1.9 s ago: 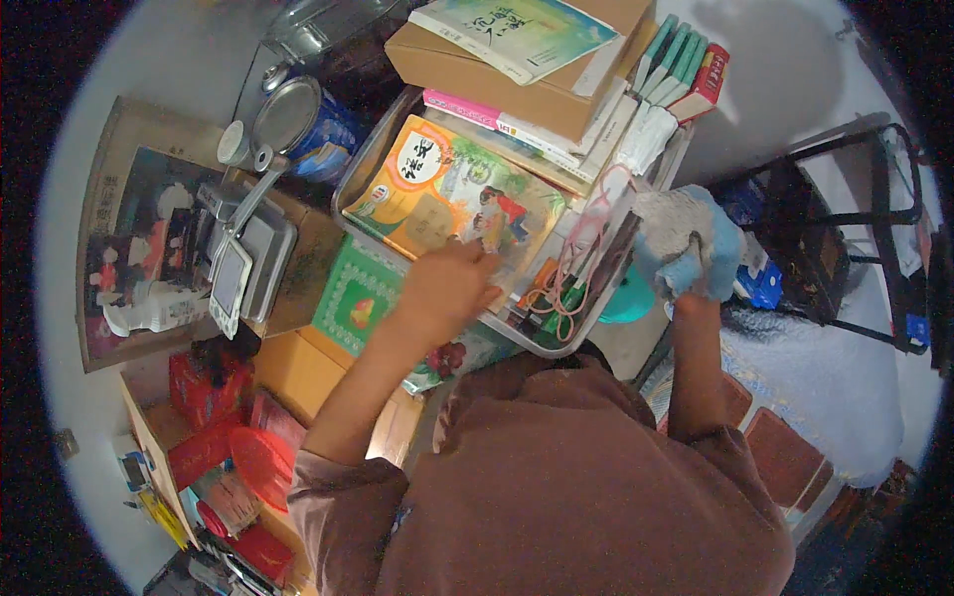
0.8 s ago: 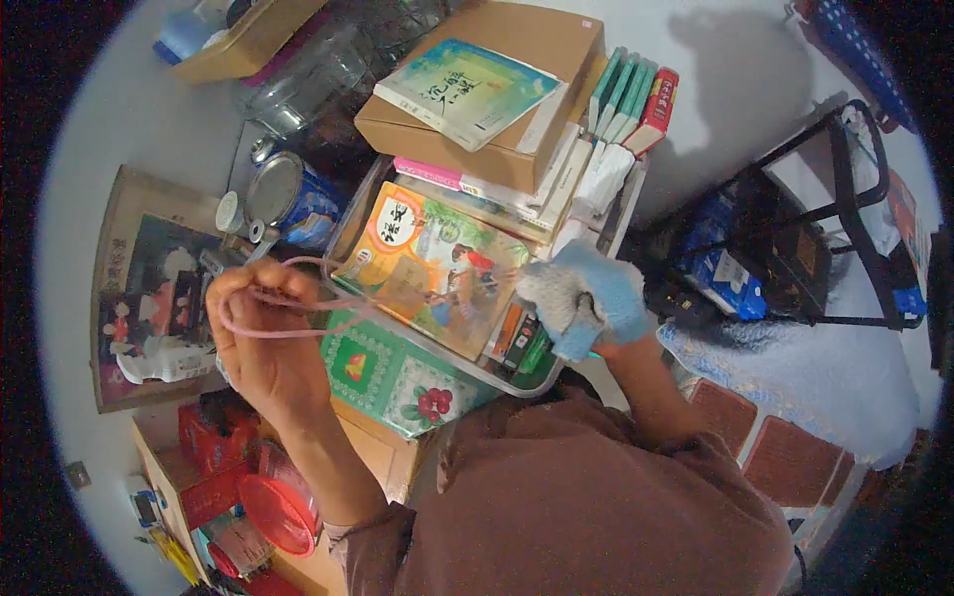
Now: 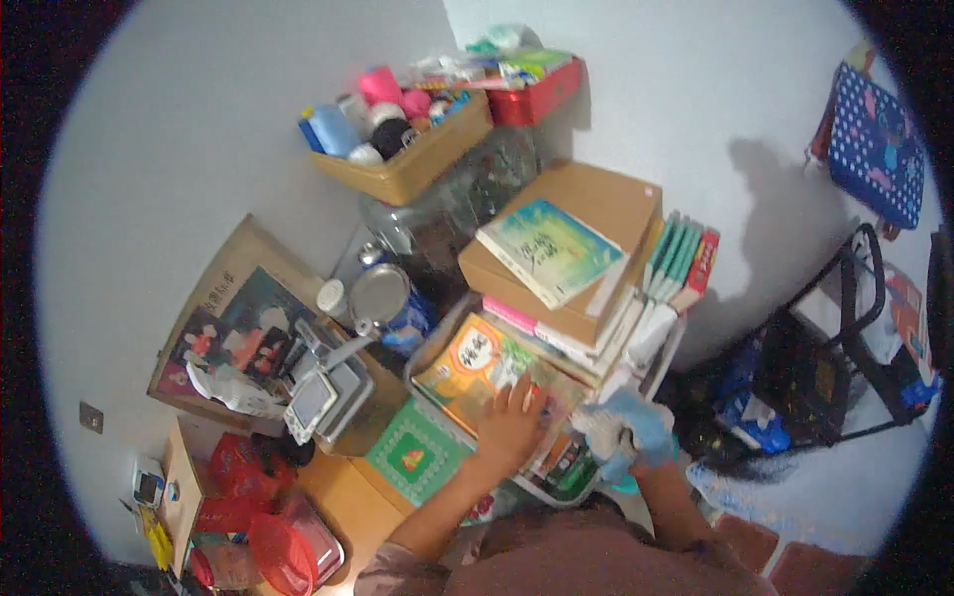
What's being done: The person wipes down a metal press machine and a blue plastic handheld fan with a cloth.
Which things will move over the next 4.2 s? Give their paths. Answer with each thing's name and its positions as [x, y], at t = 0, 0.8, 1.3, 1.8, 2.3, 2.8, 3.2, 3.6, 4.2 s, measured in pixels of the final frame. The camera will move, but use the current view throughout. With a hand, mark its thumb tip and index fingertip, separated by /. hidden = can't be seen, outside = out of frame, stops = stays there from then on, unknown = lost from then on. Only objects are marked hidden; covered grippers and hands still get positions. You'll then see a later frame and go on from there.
blue and grey cleaning cloth: [626, 432] [585, 423] [446, 467] [441, 451] [422, 441] [427, 424] [435, 450] [336, 474] [336, 545]
plastic hand fan with blue handle: [906, 313] [906, 313] [906, 313] [906, 313] [906, 313] [913, 318] hidden [802, 308] [389, 508]
pink cord: [559, 422] [572, 426] [581, 429] stops
left hand: [536, 422]/[541, 387] [511, 432]/[517, 421] [447, 448]/[464, 435] [428, 452]/[447, 453] [406, 436]/[422, 432] [425, 401]/[451, 398] [469, 435]/[476, 422] [370, 473]/[357, 461] [360, 555]/[343, 525]
right hand: [611, 438]/[610, 455] [558, 414]/[549, 411] [447, 460]/[452, 450] [437, 474]/[431, 474] [563, 424]/[565, 406] [915, 344]/[903, 342] unknown

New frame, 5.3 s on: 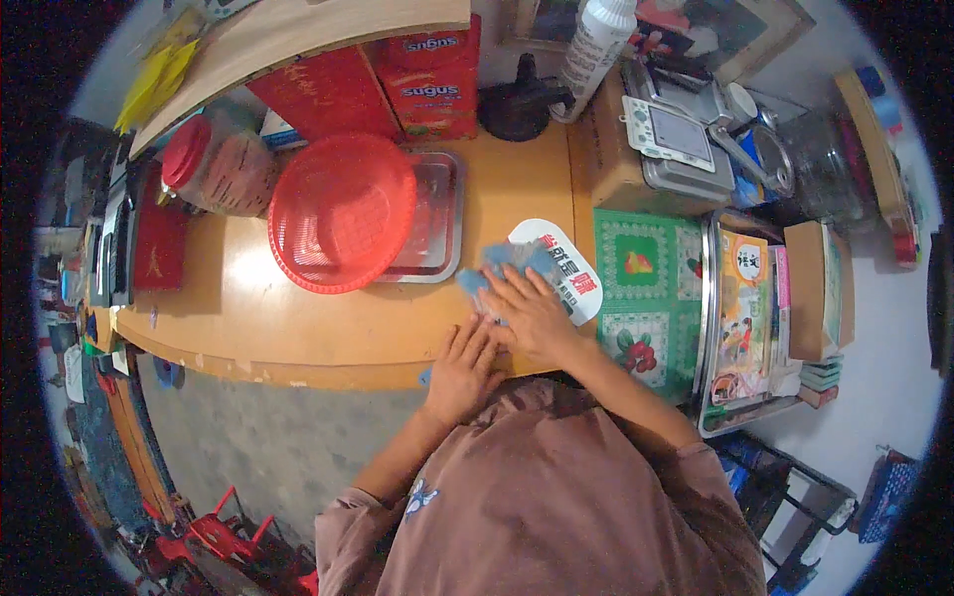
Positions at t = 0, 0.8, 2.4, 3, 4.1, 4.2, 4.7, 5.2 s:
blue and grey cleaning cloth: [507, 277] [543, 223] [541, 223] [547, 232] [584, 287] [581, 280] [518, 297] [530, 337]
plastic hand fan with blue handle: [546, 280] [540, 299] [527, 290] [531, 297] [526, 295] [522, 293] [524, 294] [534, 304]
left hand: [495, 375]/[492, 336] [492, 359]/[492, 329] [473, 354]/[482, 331] [474, 350]/[486, 332] [475, 353]/[482, 343] [473, 355]/[479, 343] [470, 365]/[475, 351] [487, 378]/[485, 341]
right hand: [492, 328]/[485, 289] [533, 267]/[521, 235] [531, 262]/[522, 238] [533, 270]/[524, 245] [581, 322]/[568, 300] [570, 314]/[560, 291] [523, 329]/[506, 309] [536, 376]/[520, 360]

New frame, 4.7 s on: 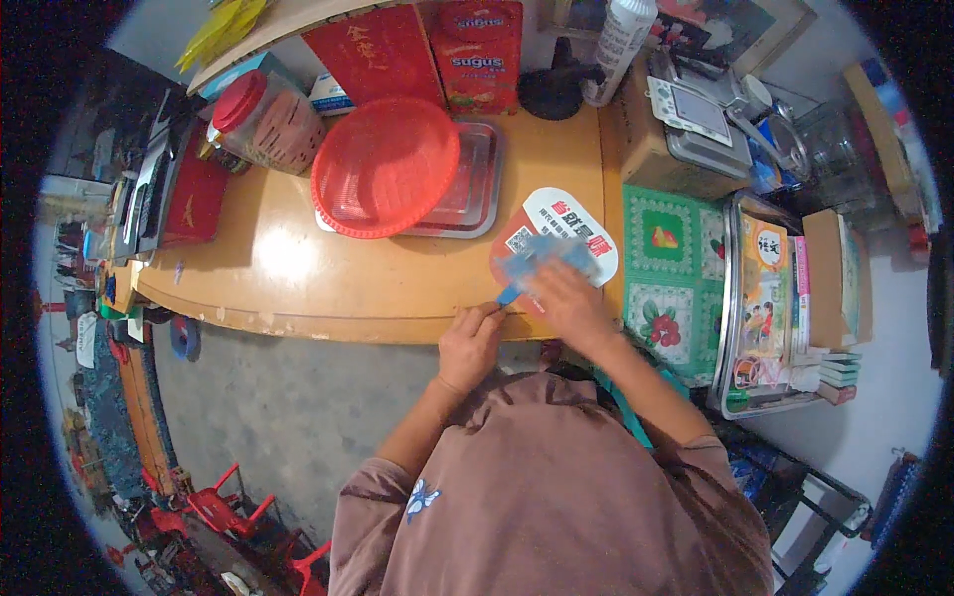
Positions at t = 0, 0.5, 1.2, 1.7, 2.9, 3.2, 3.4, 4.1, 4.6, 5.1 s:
blue and grey cleaning cloth: [546, 264] [556, 305] [573, 325] [681, 276] [499, 266] [552, 206] [497, 265] [544, 307] [591, 294] [547, 203]
plastic hand fan with blue handle: [553, 250] [560, 265] [557, 280] [557, 262] [549, 267] stops
left hand: [495, 329]/[500, 313] [510, 346]/[511, 304] [489, 348]/[505, 319] [484, 353]/[492, 322] [473, 345]/[492, 315] [480, 337]/[497, 312] [476, 341]/[493, 316] [475, 348]/[493, 311] [477, 344]/[494, 307] [478, 341]/[500, 308]
right hand: [549, 296]/[534, 274] [559, 345]/[545, 327] [583, 347]/[569, 336] [707, 291]/[696, 261] [507, 308]/[486, 290] [545, 247]/[531, 226] [509, 307]/[484, 290] [550, 354]/[529, 336] [589, 321]/[577, 296] [542, 240]/[527, 216]

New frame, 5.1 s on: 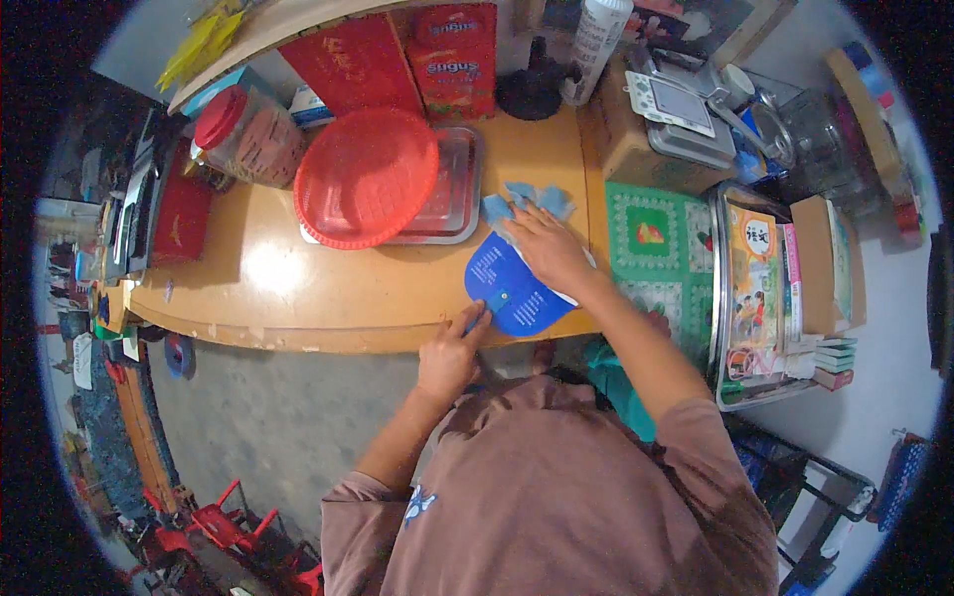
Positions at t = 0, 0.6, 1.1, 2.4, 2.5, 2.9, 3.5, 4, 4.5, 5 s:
blue and grey cleaning cloth: [528, 206] [546, 291] [562, 273] [541, 310] [558, 277] [550, 319] [590, 274] [590, 277] [590, 270] [544, 248]
right hand: [524, 243]/[508, 220] [556, 324]/[538, 307] [566, 308]/[551, 288] [544, 345]/[533, 324] [558, 313]/[549, 291] [553, 355]/[541, 334] [581, 305]/[576, 280] [583, 308]/[577, 282] [579, 300]/[576, 276] [539, 286]/[530, 260]

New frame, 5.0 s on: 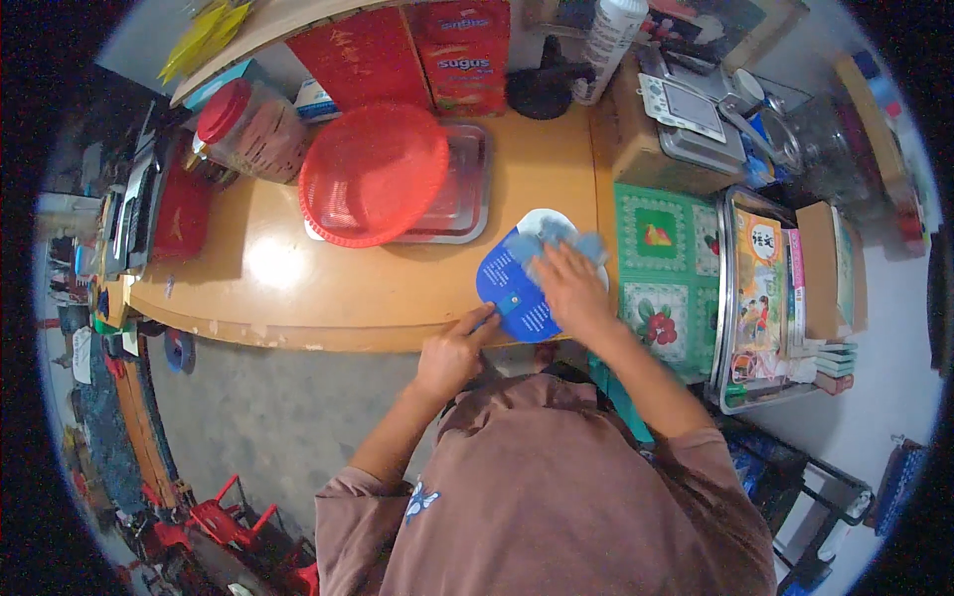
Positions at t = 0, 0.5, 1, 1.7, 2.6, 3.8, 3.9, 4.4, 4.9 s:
blue and grey cleaning cloth: [555, 247] [529, 232] [493, 271] [572, 243] [551, 283] [594, 324] [578, 351] [562, 337] [565, 313]
plastic hand fan with blue handle: [540, 276] [541, 276] [548, 279] [544, 283] [541, 275] [548, 255] [552, 231] [588, 221] [554, 199]
left hand: [472, 348]/[493, 318] [473, 341]/[494, 317] [480, 342]/[497, 323] [479, 335]/[484, 327] [478, 337]/[486, 312] [494, 337]/[496, 302] [506, 333]/[506, 298] [535, 326]/[532, 313] [527, 314]/[522, 298]
right hand: [549, 286]/[541, 259] [527, 269]/[515, 250] [506, 311]/[486, 298] [580, 276]/[561, 264] [551, 320]/[537, 300] [616, 313]/[602, 304] [610, 339]/[586, 332] [561, 311]/[555, 299] [600, 292]/[572, 283]

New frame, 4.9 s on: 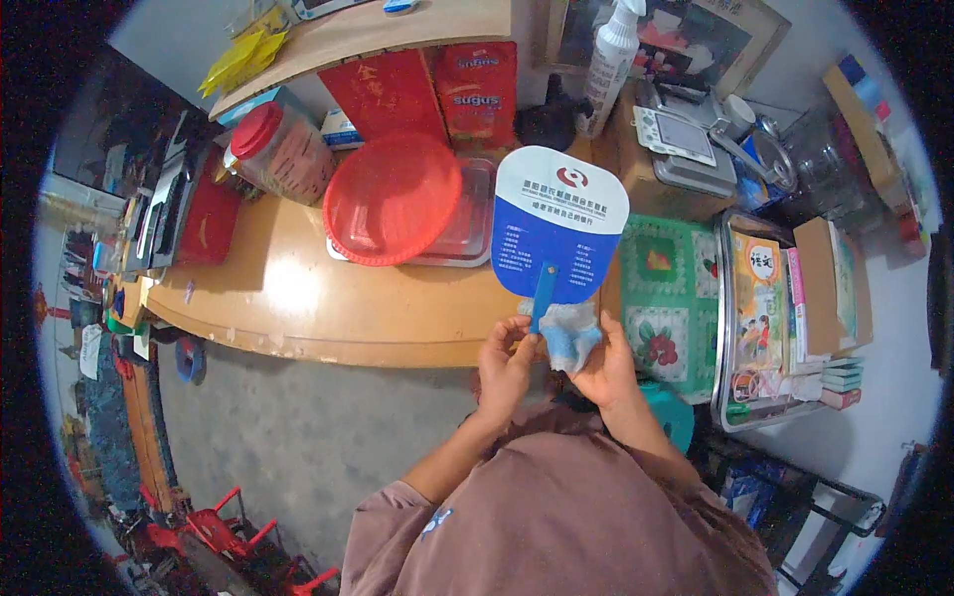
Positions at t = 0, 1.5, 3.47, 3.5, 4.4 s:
blue and grey cleaning cloth: [568, 334] [563, 382] [527, 356] [526, 356] [526, 402]
plastic hand fan with blue handle: [558, 226] [497, 252] [467, 233] [464, 232] [438, 228]
left hand: [532, 334]/[528, 319] [539, 326]/[542, 304] [488, 295]/[500, 285] [492, 298]/[502, 287] [468, 290]/[480, 273]
right hand: [602, 314]/[576, 306] [552, 343]/[546, 350] [556, 319]/[522, 326] [555, 325]/[523, 329] [516, 365]/[512, 377]

